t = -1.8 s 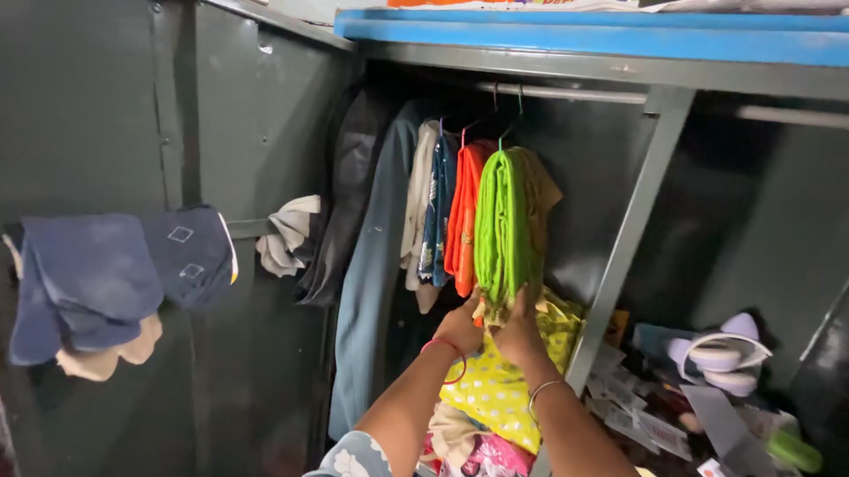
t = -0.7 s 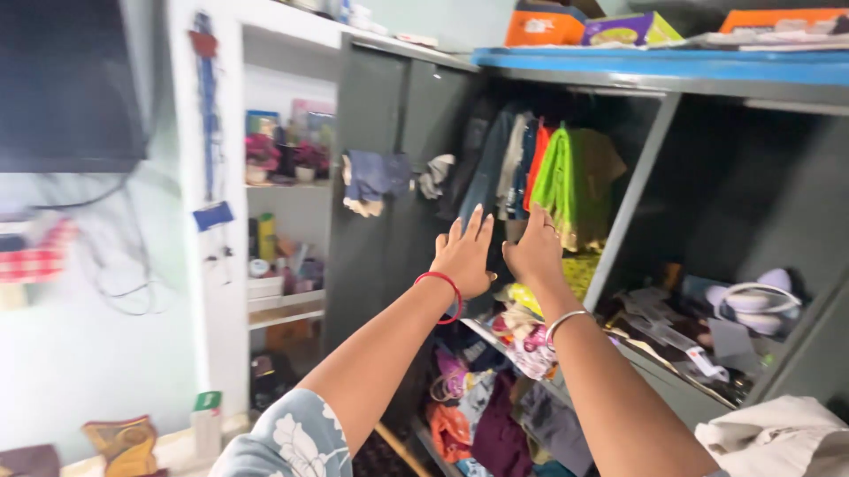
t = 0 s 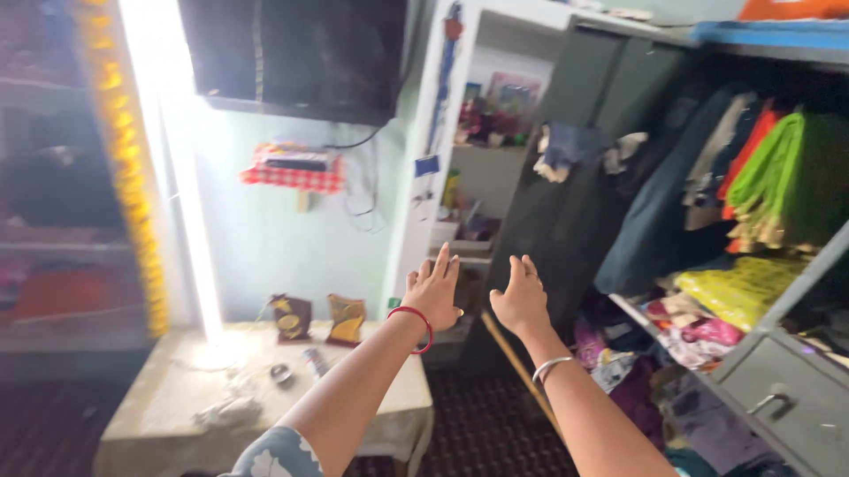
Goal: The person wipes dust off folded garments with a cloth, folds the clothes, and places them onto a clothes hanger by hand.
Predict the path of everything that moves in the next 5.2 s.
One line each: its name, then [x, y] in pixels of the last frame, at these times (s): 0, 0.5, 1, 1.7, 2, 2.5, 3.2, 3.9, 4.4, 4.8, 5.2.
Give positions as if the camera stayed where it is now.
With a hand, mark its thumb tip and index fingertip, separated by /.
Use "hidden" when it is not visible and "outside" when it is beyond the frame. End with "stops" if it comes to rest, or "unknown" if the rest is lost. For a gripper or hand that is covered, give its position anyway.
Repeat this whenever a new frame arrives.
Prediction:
left hand: [458, 315]/[454, 257] [348, 454]/[330, 395] outside outside outside outside outside outside outside outside outside
right hand: [496, 292]/[517, 257] [381, 426]/[392, 382] outside/[301, 460] outside outside outside outside outside outside outside outside

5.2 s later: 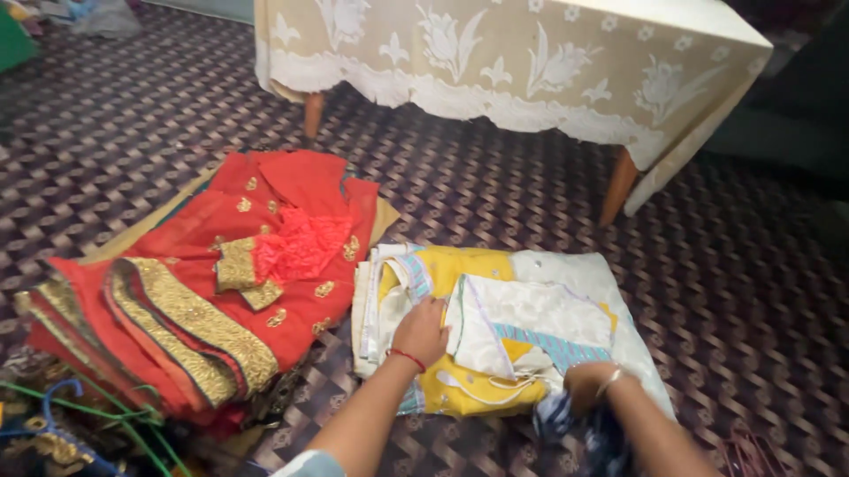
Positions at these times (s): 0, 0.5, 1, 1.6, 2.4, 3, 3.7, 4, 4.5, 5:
yellow and white folded saree: [497, 331] [497, 331] [513, 330] [504, 331] [514, 341] [512, 335] [511, 333] [514, 334] [502, 324] [502, 324]
white blouse with blue trim and strings: [531, 331] [531, 331] [531, 331] [531, 331] [531, 331] [545, 335] [531, 319] [531, 319] [531, 319] [515, 315]
dark blue patterned dusting cloth: [581, 427] [548, 330] [521, 323] [508, 323] [477, 359] [487, 346] [497, 319] [501, 320] [549, 310] [548, 319]
left hand: [448, 331]/[442, 305] [370, 256]/[368, 254] [406, 277]/[428, 264] [393, 261]/[376, 274] [422, 389]/[400, 393] [370, 395]/[379, 375] [416, 294]/[388, 286] [403, 295]/[386, 292] [472, 334]/[462, 296] [476, 304]/[453, 287]
right hand: [584, 422]/[585, 408] [556, 312]/[533, 306] [537, 343]/[491, 305] [530, 345]/[489, 306] [476, 361]/[461, 346] [473, 328]/[470, 300] [492, 337]/[499, 305] [494, 339]/[497, 306] [563, 304]/[571, 279] [542, 336]/[559, 301]

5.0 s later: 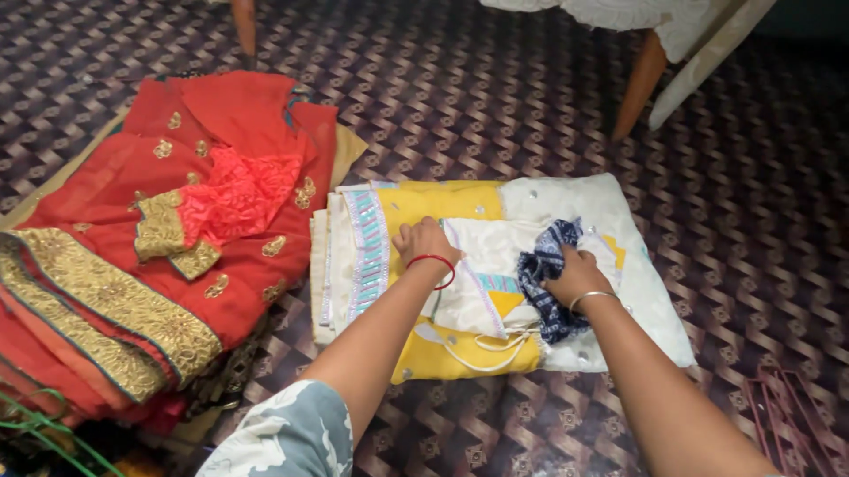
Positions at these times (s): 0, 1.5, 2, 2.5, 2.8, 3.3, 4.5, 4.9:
white blouse with blue trim and strings: [504, 274] [754, 376] stops
dark blue patterned dusting cloth: [548, 276] [514, 254] [607, 278] [456, 222] [562, 209] [447, 232] [717, 243] [549, 257]
left hand: [461, 255]/[433, 236] [448, 288]/[429, 254] [437, 282]/[428, 241] [435, 264]/[424, 231] [438, 258]/[425, 217] [433, 262]/[422, 226] [527, 298]/[509, 250] [526, 303]/[507, 255]
right hand: [542, 287]/[563, 243] [542, 272]/[524, 246] [604, 310]/[596, 284] [450, 245]/[447, 231] [570, 237]/[559, 227] [452, 267]/[443, 254] [689, 258]/[701, 244] [567, 301]/[550, 271]

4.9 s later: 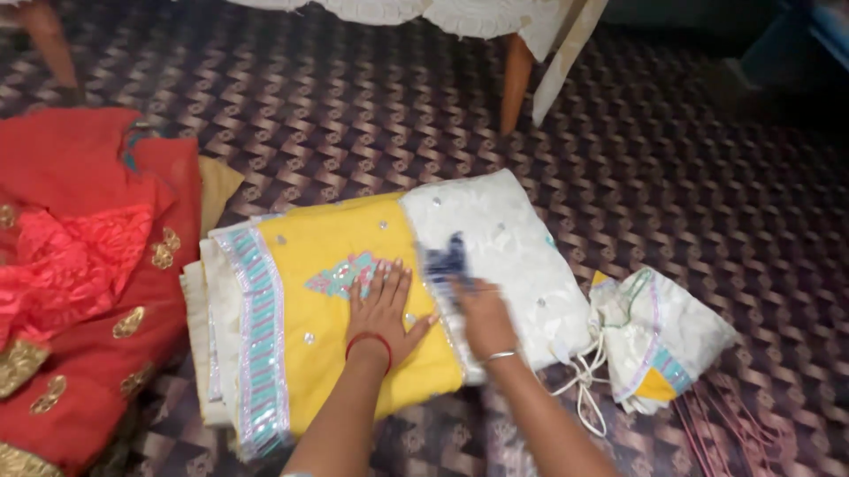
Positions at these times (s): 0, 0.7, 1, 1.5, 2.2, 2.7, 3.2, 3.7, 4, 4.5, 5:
dark blue patterned dusting cloth: [447, 265] [390, 289] [347, 322] [298, 395] [311, 375] [446, 263] [467, 229] [361, 255] [433, 273] [450, 282] [368, 387]
left hand: [429, 321]/[403, 273] [331, 333]/[330, 298] [244, 344]/[230, 314] [259, 306]/[229, 302] [214, 305]/[187, 298] [322, 340]/[282, 301] [309, 337]/[276, 300] [307, 343]/[271, 304] [308, 344]/[273, 308] [298, 337]/[277, 307] [284, 338]/[292, 321]
right hand: [473, 306]/[451, 279] [396, 330]/[395, 300] [368, 329]/[351, 297] [313, 402]/[281, 372] [324, 382]/[292, 353] [404, 286]/[418, 254] [454, 239]/[482, 213] [387, 263]/[389, 227] [423, 289]/[426, 270] [460, 293]/[468, 257] [393, 377]/[369, 352]

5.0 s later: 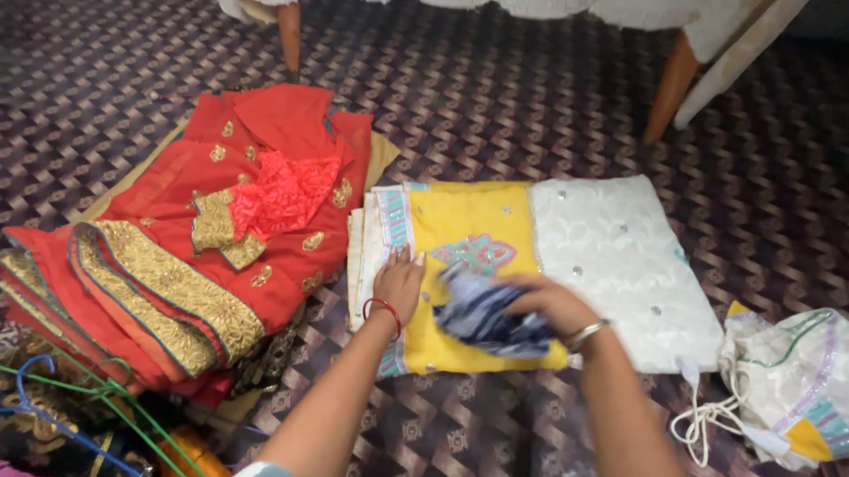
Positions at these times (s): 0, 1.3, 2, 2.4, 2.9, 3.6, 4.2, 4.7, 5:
dark blue patterned dusting cloth: [488, 315] [605, 202] [563, 214] [718, 203] [638, 257] [686, 286] [497, 267] [418, 265] [525, 156]
left hand: [421, 268]/[425, 259] [559, 312]/[535, 260] [562, 302]/[536, 253] [556, 299]/[531, 253] [554, 304]/[528, 256] [487, 312]/[472, 271] [481, 306]/[469, 265] [475, 310]/[457, 289] [477, 304]/[463, 268]
right hand: [513, 311]/[493, 288] [630, 259]/[601, 223] [576, 234]/[568, 231] [710, 209]/[719, 196] [656, 285]/[641, 274] [728, 320]/[688, 294] [534, 283]/[512, 282] [457, 278]/[438, 277] [512, 174]/[507, 163]

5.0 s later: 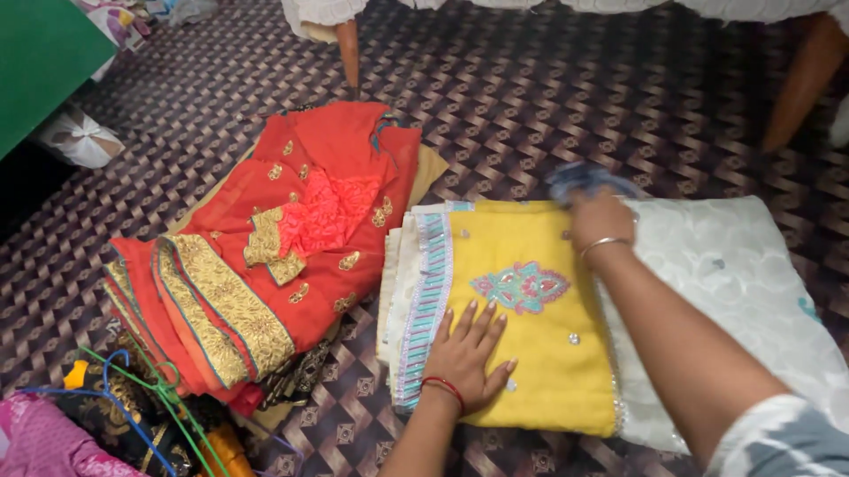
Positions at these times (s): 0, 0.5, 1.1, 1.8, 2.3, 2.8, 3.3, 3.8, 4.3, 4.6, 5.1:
yellow and white folded saree: [584, 318] [584, 318] [584, 318] [570, 310] [572, 326] [582, 356] outside outside [675, 355] [660, 360] [631, 352]
dark blue patterned dusting cloth: [586, 184] [555, 228] [636, 305] [843, 406] [752, 402] [833, 452] hidden [811, 446] [500, 442] [490, 392] [549, 348]
left hand: [509, 363]/[499, 317] [510, 365]/[500, 318] [513, 370]/[506, 322] [530, 352]/[520, 323] [712, 302]/[642, 273] [671, 257]/[653, 253] outside [738, 173]/[708, 152] [499, 309]/[494, 315] [475, 338]/[456, 325] [511, 364]/[497, 316]
right hand: [569, 206]/[564, 193] [584, 263]/[582, 263] [675, 342]/[653, 326] [811, 366]/[836, 359] [726, 359]/[723, 357] [788, 395]/[774, 367] unknown

